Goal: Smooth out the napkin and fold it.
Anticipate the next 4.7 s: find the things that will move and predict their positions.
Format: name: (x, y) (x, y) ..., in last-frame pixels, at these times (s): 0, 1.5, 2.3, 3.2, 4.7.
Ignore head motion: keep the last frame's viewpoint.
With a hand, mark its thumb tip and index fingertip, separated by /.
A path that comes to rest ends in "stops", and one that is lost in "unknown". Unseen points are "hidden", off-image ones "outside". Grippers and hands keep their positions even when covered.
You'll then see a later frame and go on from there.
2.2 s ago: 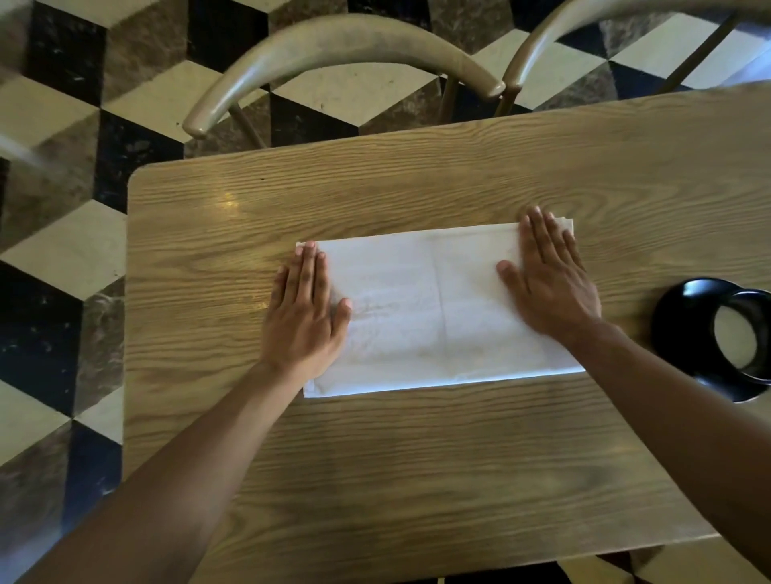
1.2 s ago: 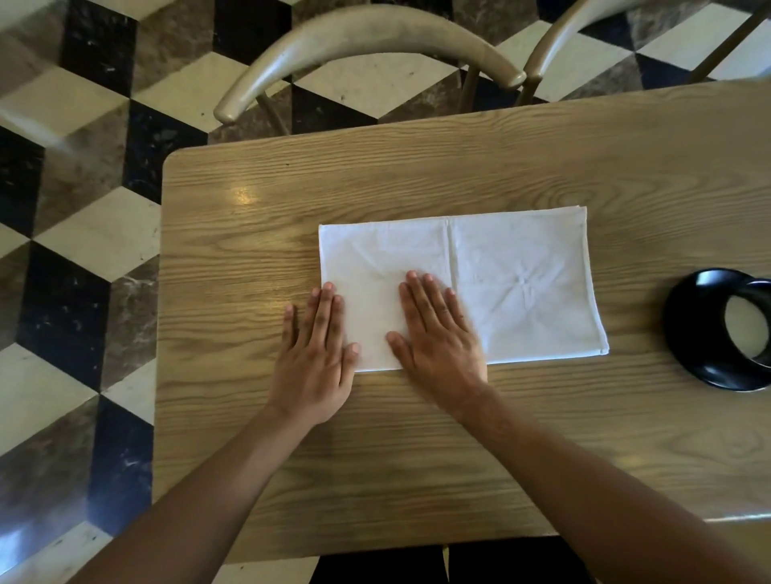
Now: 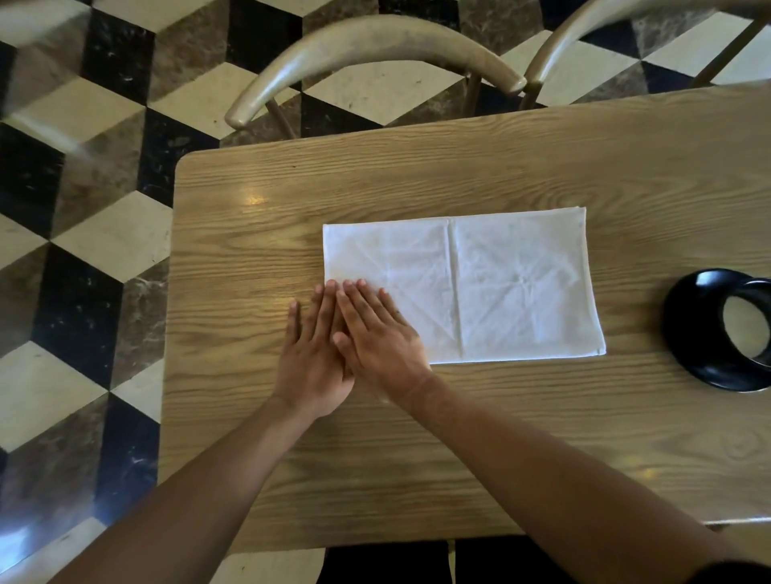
white cloth napkin: (457, 289) (457, 289) (457, 289) (453, 284) (519, 151)
left hand: (351, 345)/(337, 295) (363, 285)/(343, 244) (362, 284)/(342, 244) (602, 315)/(624, 317) outside
right hand: (340, 329)/(348, 286) (403, 275)/(413, 235) (518, 253)/(536, 218) (616, 345)/(614, 346) (738, 5)/(705, 37)

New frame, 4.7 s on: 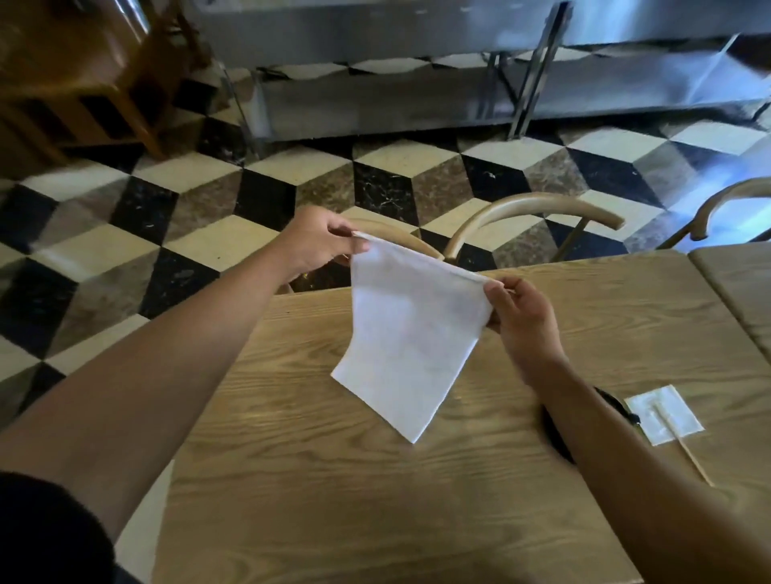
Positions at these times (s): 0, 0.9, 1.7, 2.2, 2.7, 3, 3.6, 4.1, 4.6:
white cloth napkin: (407, 331) (376, 362) (387, 464) (389, 441) (389, 428) stops
left hand: (366, 243)/(364, 239) (318, 395)/(317, 381) (333, 530)/(329, 520) (333, 424)/(329, 424) (334, 392)/(332, 393) (335, 386)/(330, 390) (334, 387)/(327, 392) (344, 411)/(336, 382) (349, 417)/(341, 378)
right hand: (486, 277)/(481, 284) (450, 362)/(451, 365) (455, 498)/(458, 503) (439, 411)/(439, 409) (432, 382)/(431, 380) (429, 376)/(432, 374) (426, 374)/(431, 372) (374, 394)/(378, 378) (320, 405)/(335, 371)

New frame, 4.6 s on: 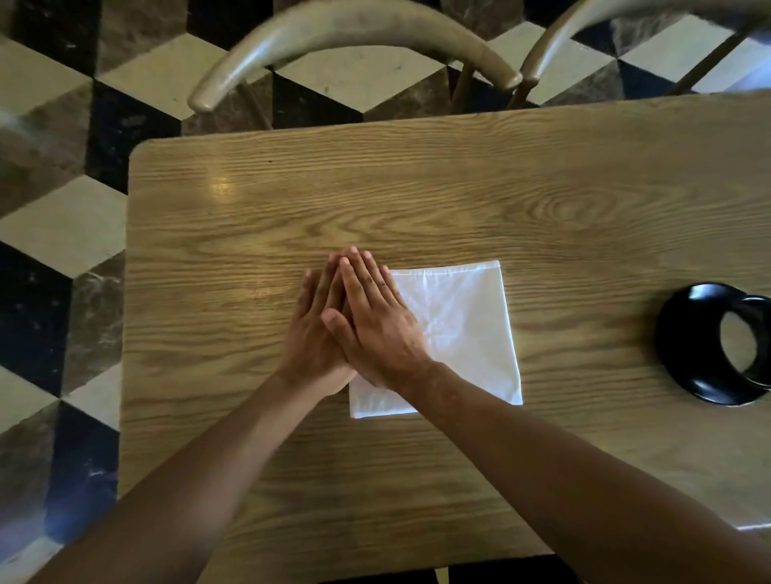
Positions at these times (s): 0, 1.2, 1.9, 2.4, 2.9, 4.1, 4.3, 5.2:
left hand: (372, 325)/(359, 269) (370, 314)/(348, 259) (373, 372)/(356, 325) (375, 375)/(356, 324) (375, 376)/(356, 326) (404, 323)/(383, 273) (401, 326)/(375, 273) (387, 357)/(364, 302)
right hand: (331, 309)/(351, 259) (440, 294)/(467, 240) (380, 365)/(396, 307) (449, 360)/(476, 301) (352, 338)/(365, 283) (415, 312)/(423, 263) (415, 317)/(432, 263) (474, 320)/(479, 280)

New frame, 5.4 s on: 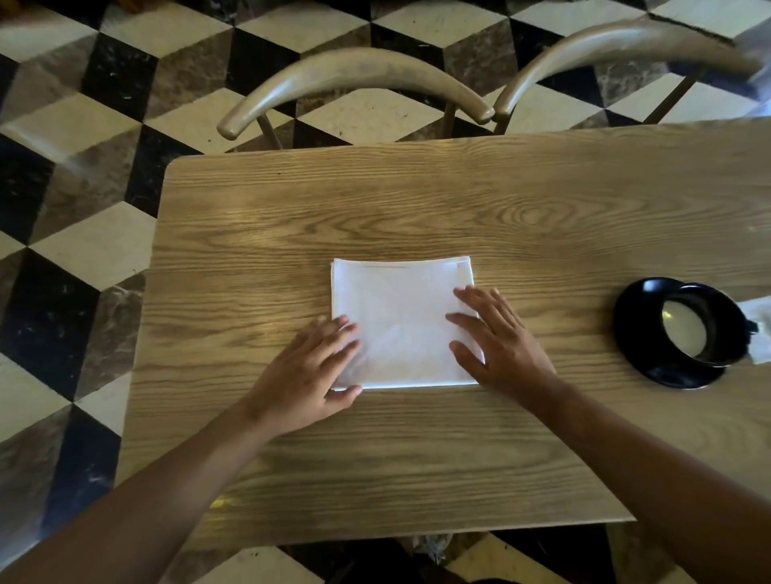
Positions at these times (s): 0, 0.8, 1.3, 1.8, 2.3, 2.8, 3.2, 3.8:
white cloth napkin: (404, 321) (400, 306) (403, 282) (408, 274) (398, 264) stops
left hand: (356, 380)/(352, 342) (340, 341)/(338, 343) (337, 269)/(325, 276) (343, 256)/(325, 265) (353, 272)/(339, 237) (368, 310)/(352, 251) (378, 308)/(348, 251) (385, 325)/(351, 255)
right hand: (455, 344)/(454, 320) (473, 339)/(468, 326) (471, 266)/(473, 275) (463, 253)/(475, 267) (435, 251)/(439, 243) (340, 289)/(361, 247) (422, 279)/(450, 237) (375, 271)/(392, 233)

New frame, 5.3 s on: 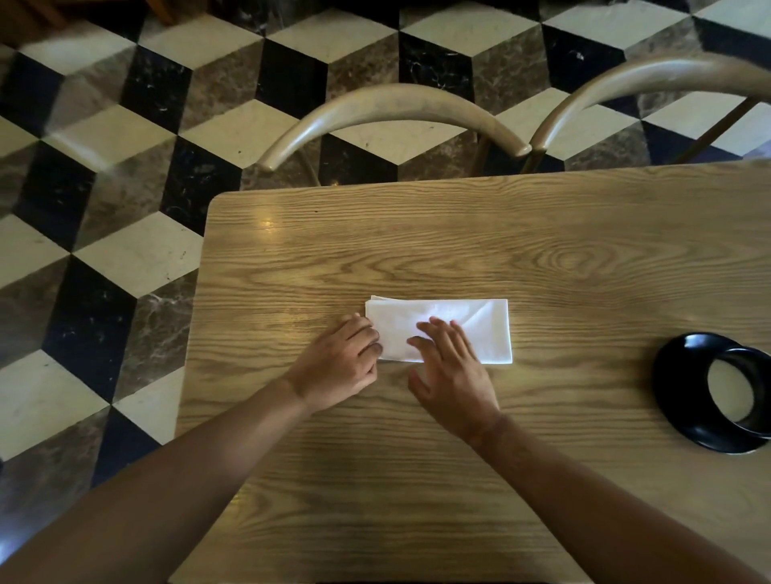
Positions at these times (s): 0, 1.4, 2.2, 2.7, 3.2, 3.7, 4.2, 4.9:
white cloth napkin: (438, 330) (437, 439) (446, 384) (445, 375) (437, 361) (435, 385) (440, 380) (440, 380)
left hand: (373, 353)/(373, 347) (430, 424)/(425, 381) (433, 390)/(424, 356) (423, 380)/(428, 340) (413, 365)/(422, 329) (406, 351)/(420, 357) (427, 397)/(425, 343) (416, 396)/(413, 349)
right hand: (416, 369)/(416, 342) (447, 396)/(435, 386) (469, 393)/(455, 348) (470, 377)/(458, 342) (467, 372)/(460, 342) (471, 358)/(469, 354) (454, 391)/(461, 343) (463, 392)/(467, 346)

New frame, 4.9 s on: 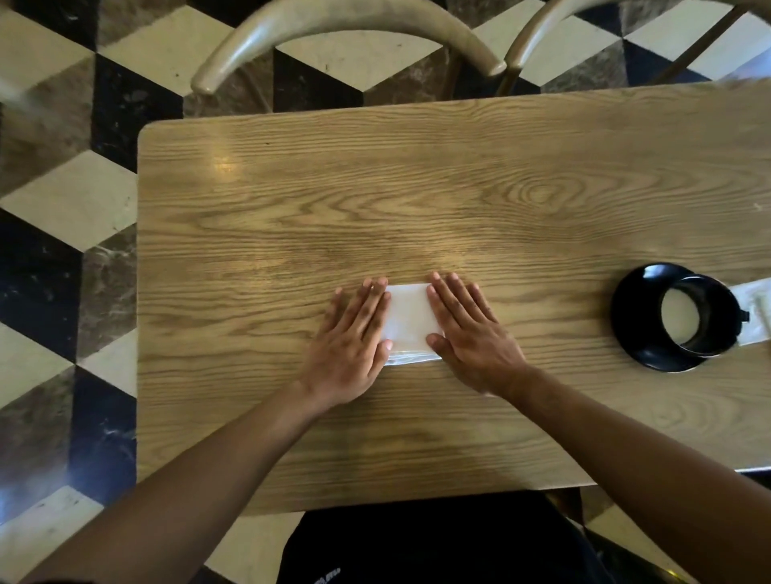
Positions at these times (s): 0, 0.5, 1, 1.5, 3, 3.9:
white cloth napkin: (411, 323) (411, 323) (411, 323) (411, 323) (453, 346) (552, 323)
left hand: (385, 339)/(380, 292) (384, 344)/(380, 294) (328, 332)/(296, 286) (328, 332)/(297, 284) (432, 364)/(425, 337) (531, 335)/(502, 308)
right hand: (431, 332)/(435, 286) (430, 329)/(435, 284) (357, 325)/(362, 272) (356, 322)/(378, 265) (475, 363)/(475, 349) (581, 348)/(580, 336)

